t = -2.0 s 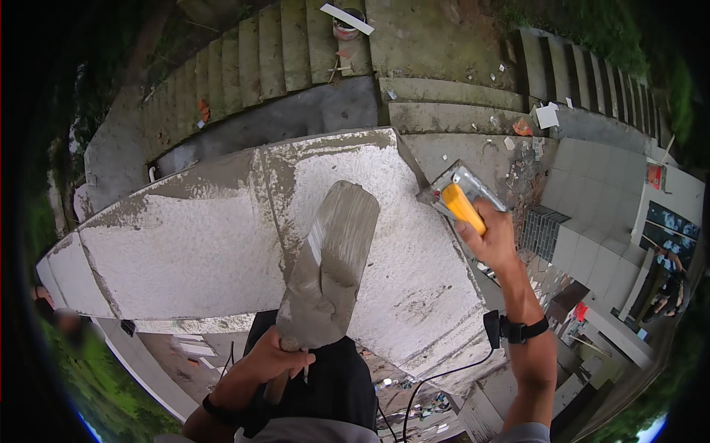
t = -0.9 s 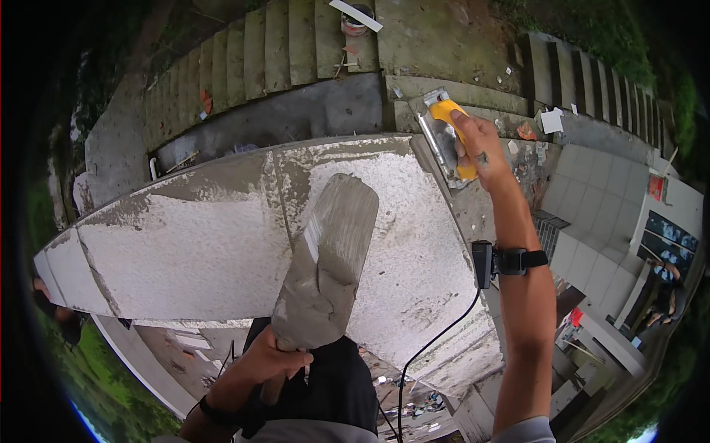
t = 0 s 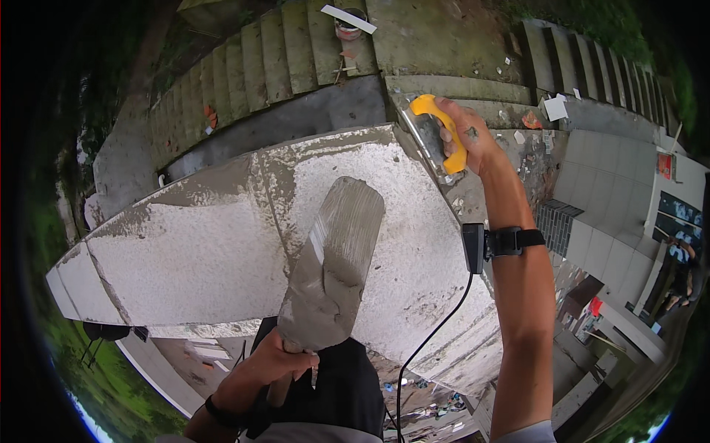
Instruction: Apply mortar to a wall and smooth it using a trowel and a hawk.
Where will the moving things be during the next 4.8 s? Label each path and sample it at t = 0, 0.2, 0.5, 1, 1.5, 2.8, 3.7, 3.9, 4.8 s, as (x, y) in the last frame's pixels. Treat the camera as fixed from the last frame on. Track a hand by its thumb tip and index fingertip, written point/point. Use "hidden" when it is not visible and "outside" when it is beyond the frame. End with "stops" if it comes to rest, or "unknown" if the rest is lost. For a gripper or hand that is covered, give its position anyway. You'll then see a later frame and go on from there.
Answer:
wooden-handled mortar trowel: (332, 266) (324, 270) (327, 268) (338, 269) (329, 267) (329, 259) (333, 266) (349, 268) (349, 277)
yellow-handled grout float: (433, 135) (436, 152) (414, 112) (459, 186) (442, 133) (494, 250) (484, 307) (508, 294) (514, 336)
left hand: (317, 361)/(312, 353) (312, 362)/(308, 354) (316, 362)/(312, 354) (320, 363)/(315, 356) (313, 359)/(306, 354) (307, 357)/(304, 345) (314, 362)/(309, 347) (326, 366)/(322, 351) (335, 372)/(330, 358)
right hand: (441, 101)/(435, 119) (446, 122)/(440, 141) (413, 131)/(434, 130) (468, 158)/(453, 169) (442, 105)/(437, 116) (511, 228)/(508, 222) (512, 283)/(504, 276) (522, 277)/(519, 272) (533, 322)/(527, 315)

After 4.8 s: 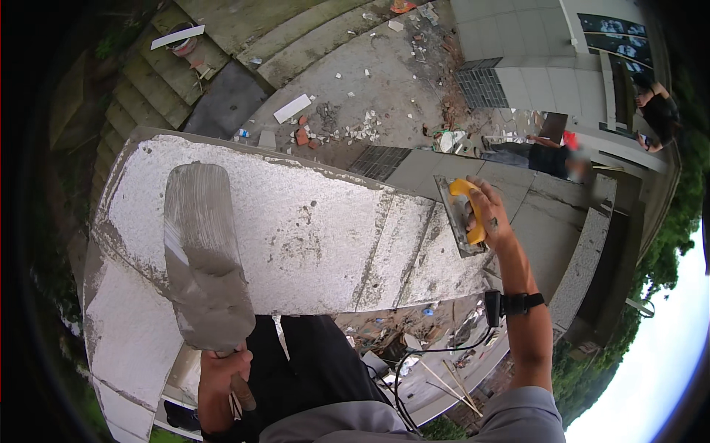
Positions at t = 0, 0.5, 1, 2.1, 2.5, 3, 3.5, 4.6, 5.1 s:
wooden-handled mortar trowel: (206, 261) (222, 259) (226, 255) (245, 253) (251, 248) (253, 248) (227, 260) (184, 289) (228, 268)
yellow-handled grout float: (461, 215) (488, 219) (505, 238) (464, 202) (516, 241) (501, 247) (474, 240) (210, 151) (436, 226)
left hand: (249, 357)/(236, 346) (261, 356)/(249, 342) (265, 354)/(252, 342) (286, 353)/(272, 342) (286, 348)/(274, 336) (285, 346)/(272, 334) (271, 357)/(259, 347) (233, 373)/(223, 366) (257, 359)/(247, 353)
right hand: (473, 189)/(466, 183) (500, 203)/(499, 202) (516, 220)/(512, 221) (477, 188)/(470, 191) (523, 228)/(525, 227) (511, 235)/(509, 236) (484, 224)/(479, 225) (209, 139)/(202, 122) (437, 225)/(436, 204)

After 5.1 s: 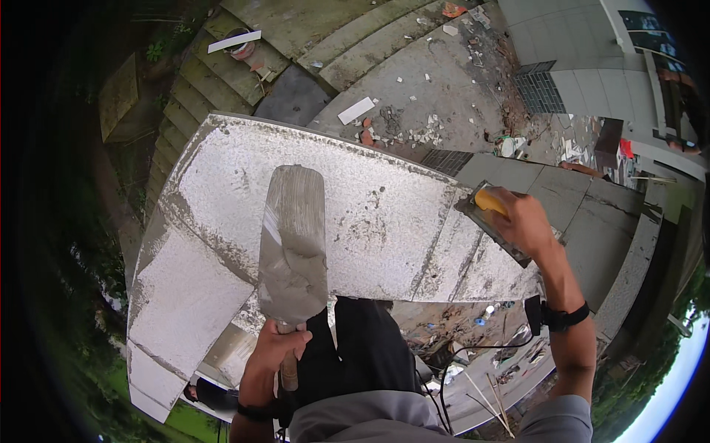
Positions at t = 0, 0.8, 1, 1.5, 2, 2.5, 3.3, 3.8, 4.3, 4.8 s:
wooden-handled mortar trowel: (293, 247) (360, 340) (300, 378) (202, 418) (233, 433) outside (351, 407) (365, 414) (303, 375) (312, 356)
yellow-handled grout float: (491, 218) (413, 386) (364, 411) (388, 417) (399, 404) (376, 360) outside outside (439, 367) (457, 294)
left hand: (308, 335)/(300, 328) (329, 409)/(326, 401) (285, 430)/(281, 421) outside/(232, 439) outside outside (317, 430)/(315, 424) (326, 433)/(327, 428) (303, 410)/(300, 407) (326, 400)/(322, 395)
right hand: (493, 217)/(492, 197) (413, 396)/(428, 374) (368, 419)/(377, 404) (393, 416)/(391, 413) (400, 405)/(398, 404) (362, 373)/(370, 358) outside outside (418, 374)/(428, 371) (441, 303)/(448, 300)

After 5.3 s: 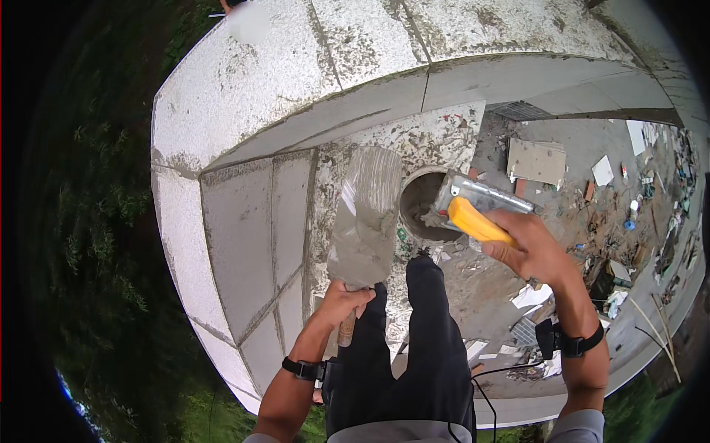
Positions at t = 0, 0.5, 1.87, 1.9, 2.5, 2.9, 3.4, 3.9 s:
wooden-handled mortar trowel: (365, 219) (376, 210) (323, 223) (322, 222) (295, 205) (296, 206) (312, 193) (361, 187)
yellow-handled grout float: (483, 213) (454, 244) (457, 154) (455, 147) (413, 114) (410, 110) (388, 151) (374, 228)
left hand: (373, 294)/(370, 290) (373, 276)/(371, 274) (353, 292)/(345, 284) (350, 290)/(342, 282) (304, 270)/(300, 264) (300, 270)/(296, 264) (310, 254)/(308, 249) (337, 239)/(337, 234)
right hand: (486, 244)/(487, 218) (455, 254)/(462, 247) (485, 138)/(473, 142) (483, 133)/(470, 135) (437, 116)/(432, 108) (431, 117)/(427, 108) (407, 137)/(404, 133) (379, 213)/(385, 205)

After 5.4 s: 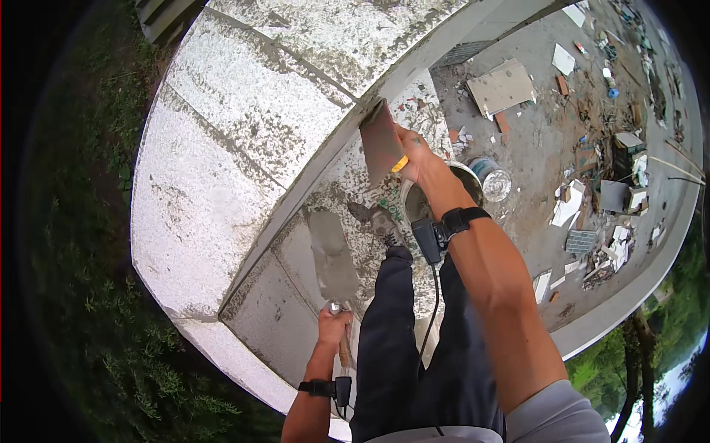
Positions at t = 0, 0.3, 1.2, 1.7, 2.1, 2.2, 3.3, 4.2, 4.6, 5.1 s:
wooden-handled mortar trowel: (334, 259) (337, 263) (523, 288) (605, 243) (621, 253) (625, 257) (603, 187) (566, 204) (523, 228) (494, 258)
yellow-handled grout float: (383, 144) (385, 166) (534, 334) (534, 364) (509, 373) (507, 375) (569, 294) (583, 189) (534, 223) (532, 211)
left hand: (351, 312)/(347, 310) (353, 318)/(350, 314) (494, 357)/(491, 352) (567, 303)/(565, 296) (594, 291)/(591, 284) (598, 291)/(595, 285) (588, 210)/(586, 208) (568, 219)/(568, 215) (541, 233)/(538, 227) (516, 256)/(511, 252)
right hand: (394, 127)/(378, 126) (401, 127)/(381, 137) (536, 333)/(541, 320) (529, 366)/(528, 366) (504, 378)/(505, 379) (503, 378)/(504, 379) (567, 297)/(567, 298) (583, 198)/(580, 189) (536, 224)/(532, 217) (533, 212)/(526, 204)

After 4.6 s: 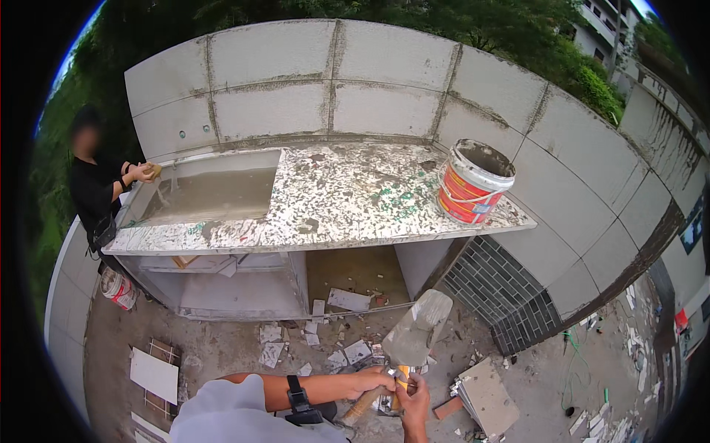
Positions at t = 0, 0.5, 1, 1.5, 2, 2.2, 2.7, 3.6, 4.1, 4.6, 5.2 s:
wooden-handled mortar trowel: (417, 330) (366, 274) (358, 235) (318, 183) (219, 210) (208, 226) (229, 200) (303, 155) (293, 165) (329, 153) (400, 177)
yellow-handled grout float: (401, 384) (434, 361) (430, 252) (364, 205) (347, 107) (343, 100) (345, 112) (346, 176) (331, 212) (362, 202) (412, 220)
red and white mortar bucket: (474, 183) (474, 183) (474, 183) (474, 183) (474, 183) (474, 183) (474, 183) (474, 183) (473, 182) (474, 193) (530, 328)
left hand: (395, 387)/(403, 384) (352, 329)/(356, 325) (371, 285)/(368, 288) (329, 226)/(326, 227) (247, 240)/(239, 242) (242, 256)/(236, 258) (256, 232)/(253, 234) (324, 201)/(324, 194) (325, 216)/(321, 205) (353, 205)/(350, 194) (400, 225)/(406, 218)
right hand: (400, 387)/(412, 378) (440, 354)/(446, 346) (445, 241)/(440, 229) (375, 196)/(372, 186) (348, 97)/(347, 103) (341, 93)/(341, 98) (342, 100)/(343, 106) (342, 185)/(347, 171) (494, 174)/(503, 167) (514, 186)/(510, 194) (568, 314)/(574, 321)

